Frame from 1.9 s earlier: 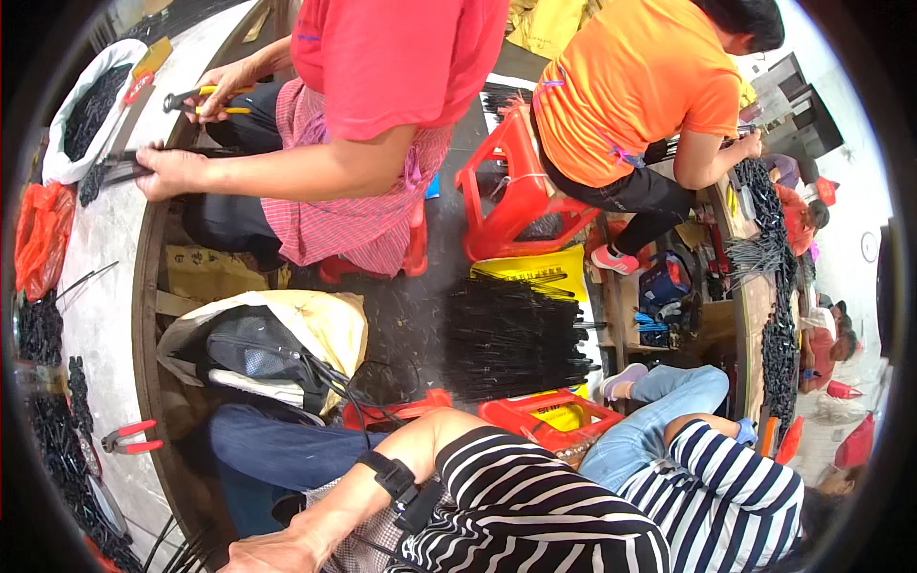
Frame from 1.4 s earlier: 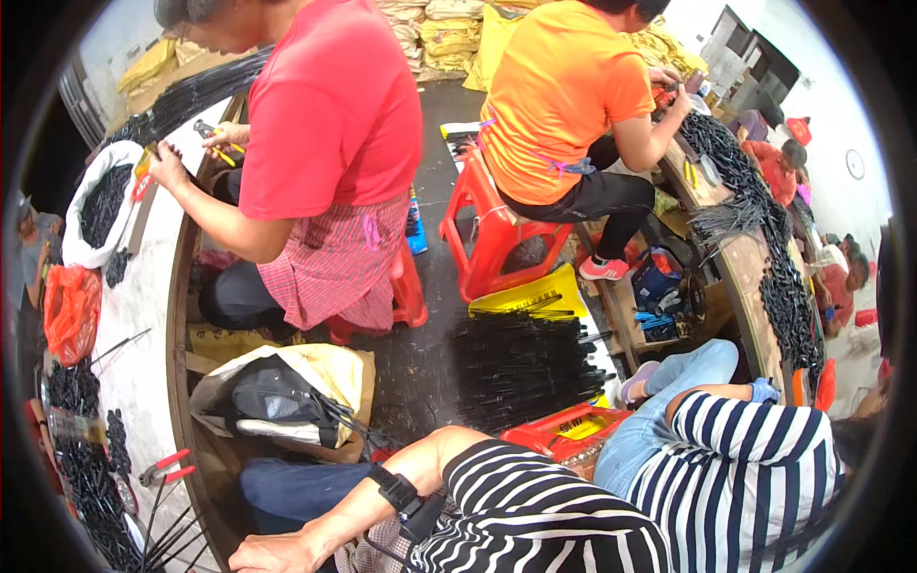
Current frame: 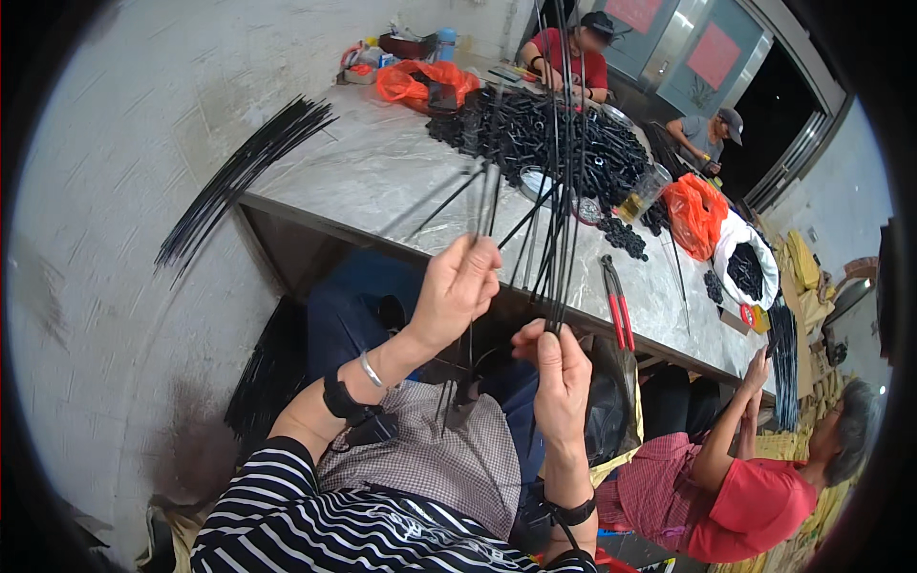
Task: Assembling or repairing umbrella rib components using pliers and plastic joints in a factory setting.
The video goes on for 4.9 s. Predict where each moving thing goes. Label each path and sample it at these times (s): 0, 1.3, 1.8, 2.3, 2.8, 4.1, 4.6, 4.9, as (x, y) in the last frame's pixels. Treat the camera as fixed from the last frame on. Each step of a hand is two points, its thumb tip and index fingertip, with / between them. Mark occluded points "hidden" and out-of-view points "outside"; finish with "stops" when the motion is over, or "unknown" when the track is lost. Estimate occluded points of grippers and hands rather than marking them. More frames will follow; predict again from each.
bundle of black umbrella ribs: (556, 236) (519, 238) (548, 231) (521, 254) (515, 258) (550, 227) (555, 248) (512, 271)
left hand: (487, 241)/(495, 267) (533, 256)/(538, 255) (505, 273)/(492, 221) (536, 245)/(542, 238) (516, 296)/(528, 283) (553, 235)/(589, 201) (568, 244)/(586, 230) (534, 293)/(546, 279)
right hand: (545, 334)/(532, 334) (524, 335)/(502, 335) (549, 332)/(530, 341) (523, 355)/(499, 345) (514, 381)/(492, 384) (570, 327)/(538, 328) (558, 377)/(534, 377) (545, 395)/(524, 400)

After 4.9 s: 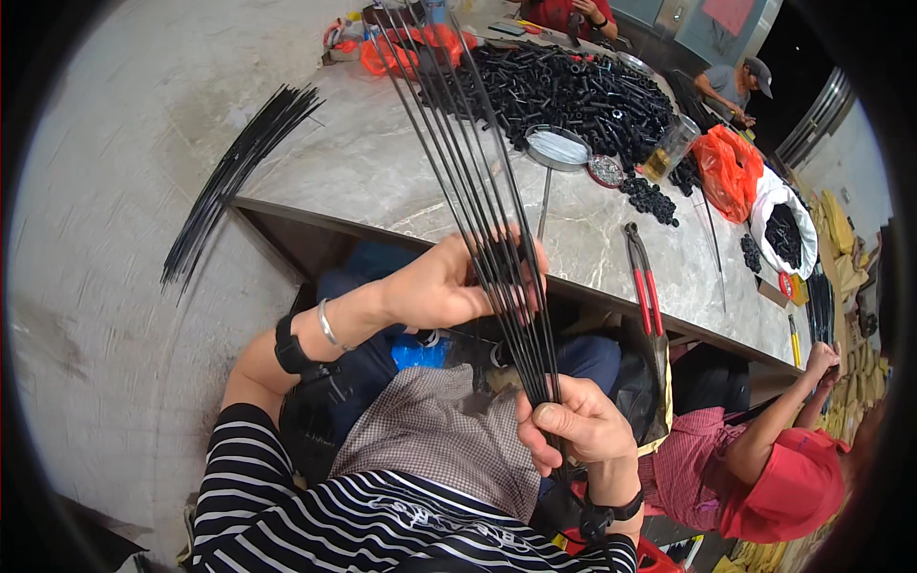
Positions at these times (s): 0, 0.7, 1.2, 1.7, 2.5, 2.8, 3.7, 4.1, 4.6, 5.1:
bundle of black umbrella ribs: (502, 265) (469, 251) (465, 267) (477, 274) (488, 272) (483, 268) (482, 262) (481, 268) (471, 274) (474, 276)
thin silver wire: hidden hidden hidden hidden hidden hidden hidden (549, 155) (523, 168) (520, 169)
left hand: (528, 291)/(544, 273) (470, 295)/(516, 248) (485, 300)/(497, 292) (490, 292)/(511, 283) (486, 288)/(523, 291) (482, 286)/(515, 293) (477, 293)/(510, 297) (475, 290)/(510, 292) (474, 292)/(501, 296) (476, 292)/(502, 295)
right hand: (543, 410)/(520, 413) (485, 325)/(479, 328) (466, 309)/(462, 300) (471, 306)/(463, 296) (523, 217)/(526, 219) (515, 210)/(508, 190) (560, 159)/(564, 157) (559, 157)/(556, 154) (544, 182)/(538, 178) (542, 182)/(536, 178)

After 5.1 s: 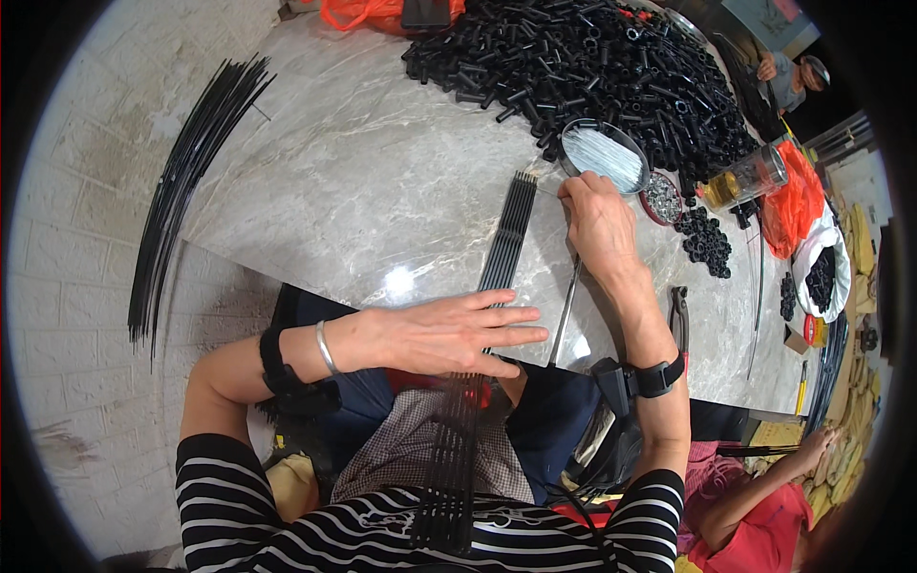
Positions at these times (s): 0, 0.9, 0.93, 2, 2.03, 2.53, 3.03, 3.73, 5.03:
bundle of black umbrella ribs: (477, 344) (475, 345) (476, 345) (472, 345) (473, 344) (452, 343) (453, 342) stops
thin silver wire: (547, 180) (547, 185) (547, 185) (543, 187) (543, 187) (516, 180) (507, 177) (518, 179) hidden
left hand: (478, 367)/(510, 372) (476, 363)/(512, 373) (477, 363)/(512, 373) (475, 364)/(508, 372) (475, 364)/(507, 372) (459, 365)/(486, 370) stops
right hand: (576, 203)/(568, 196) (577, 205)/(568, 196) (577, 205)/(568, 196) (570, 202)/(563, 194) (569, 202)/(561, 193) (547, 191)/(540, 182) (533, 184)/(528, 178) (544, 188)/(540, 181) (559, 168)/(561, 162)

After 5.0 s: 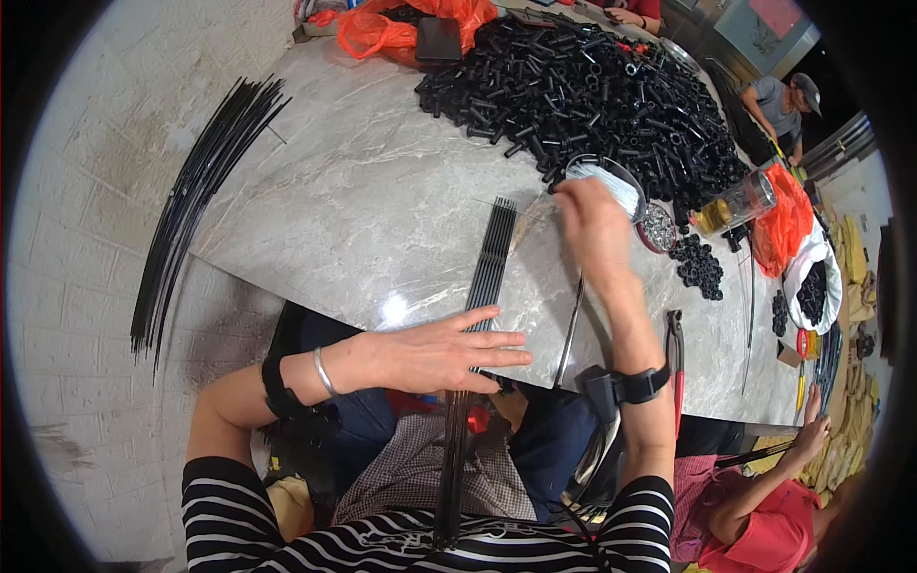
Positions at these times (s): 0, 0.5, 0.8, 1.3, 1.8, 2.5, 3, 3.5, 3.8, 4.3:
bundle of black umbrella ribs: (467, 358) (472, 356) (469, 358) (455, 361) (455, 362) (457, 362) (457, 362) (457, 361) (465, 359) (499, 351)
thin silver wire: hidden hidden (555, 203) (532, 209) (527, 208) (504, 200) (495, 199) (497, 198) (499, 203) (514, 213)
left hand: (470, 386)/(493, 390) (471, 386)/(493, 389) (470, 386)/(489, 388) (458, 387)/(475, 387) (465, 389)/(470, 386) unknown
right hand: (569, 201)/(570, 195) (616, 192)/(619, 189) (585, 200)/(582, 196) (563, 216)/(559, 213) (562, 214)/(558, 211) (534, 209)/(534, 209) (523, 201)/(521, 199) (524, 211)/(526, 208) (533, 214)/(537, 202) (496, 414)/(488, 370)

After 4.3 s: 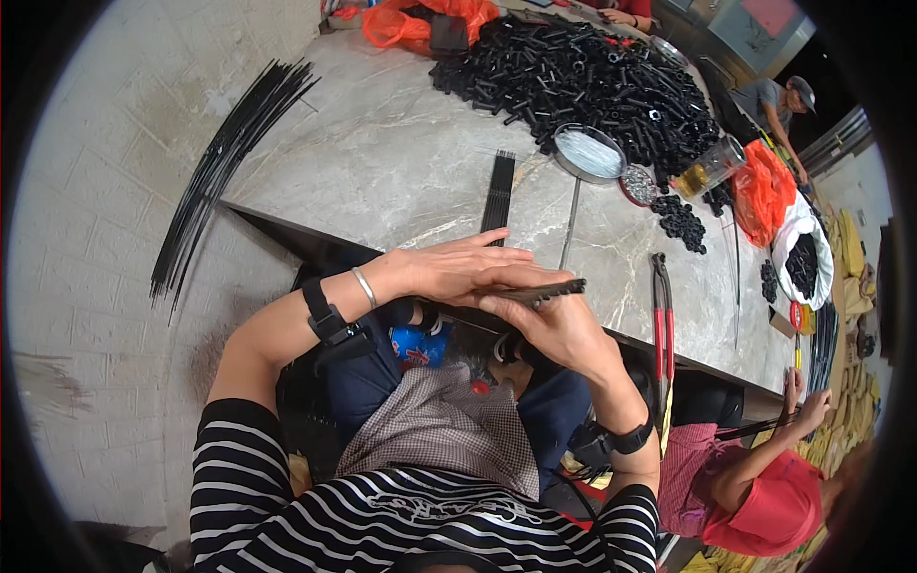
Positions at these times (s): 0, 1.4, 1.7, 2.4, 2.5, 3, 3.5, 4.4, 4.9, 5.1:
bundle of black umbrella ribs: (494, 272) (496, 274) (502, 273) (504, 264) (508, 261) (529, 255) (518, 258) (504, 275) stops
thin silver wire: (503, 155) (503, 158) (509, 156) (525, 145) (531, 142) hidden hidden (510, 181) (505, 178) (501, 180)
left hand: (493, 306)/(542, 287) (496, 316)/(519, 291) (532, 325)/(545, 301) (516, 315)/(543, 312) (515, 315)/(542, 312) (522, 298)/(539, 300) (509, 287)/(516, 294) (540, 289)/(558, 286) (537, 290)/(558, 286) (536, 296)/(559, 288)
right hand: (492, 317)/(485, 278) (508, 291)/(488, 277) (519, 288)/(506, 273) (585, 161)/(585, 159) (587, 157)/(587, 158) (585, 150)/(585, 148) (606, 166)/(602, 156) (628, 319)/(622, 295) (623, 314)/(613, 293) (617, 321)/(606, 298)

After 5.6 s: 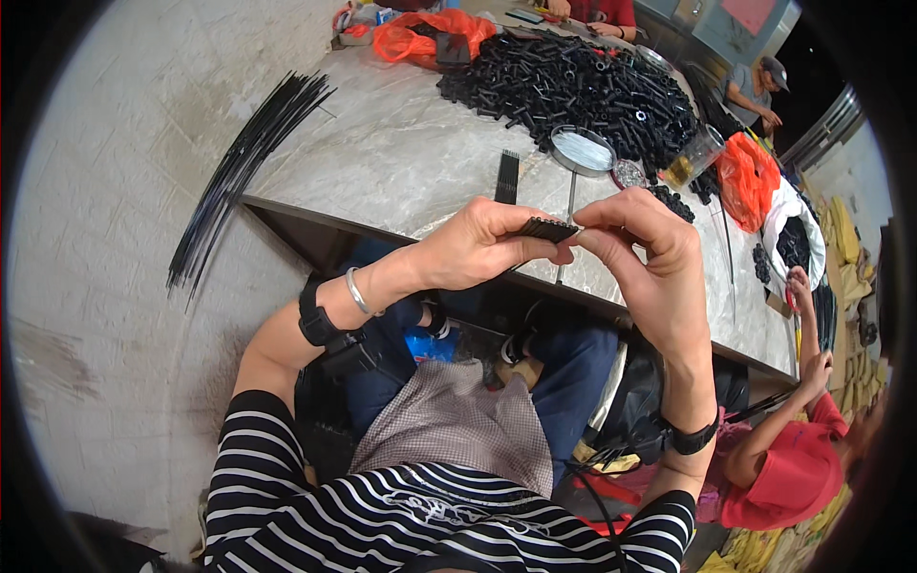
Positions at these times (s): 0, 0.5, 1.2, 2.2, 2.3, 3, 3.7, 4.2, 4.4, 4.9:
bundle of black umbrella ribs: (516, 236) (518, 231) (515, 233) (521, 236) (522, 237) (509, 255) (552, 324) (591, 335) (599, 354) (606, 416)
thin silver wire: (509, 155) (504, 156) (496, 153) (498, 152) (500, 153) (501, 153) (501, 196) hidden hidden hidden
thin silver wire: (565, 222) (562, 217) (540, 211) (545, 214) (553, 217) (539, 222) (613, 440) (746, 469) (721, 515) outside
left hand: (550, 251)/(572, 246) (554, 249)/(573, 242) (549, 250)/(571, 236) (543, 258)/(572, 231) (549, 262)/(572, 239) (511, 302)/(513, 284) (544, 326)/(549, 316) (524, 339)/(515, 286) (494, 297)/(523, 309) (515, 273)/(542, 291)
right hand: (590, 245)/(584, 226) (596, 235)/(586, 216) (564, 231)/(557, 202) (583, 231)/(562, 207) (578, 234)/(561, 206) (551, 241)/(544, 212) (527, 312)/(557, 223) (517, 303)/(518, 256) (525, 315)/(527, 272) (550, 410)/(553, 379)

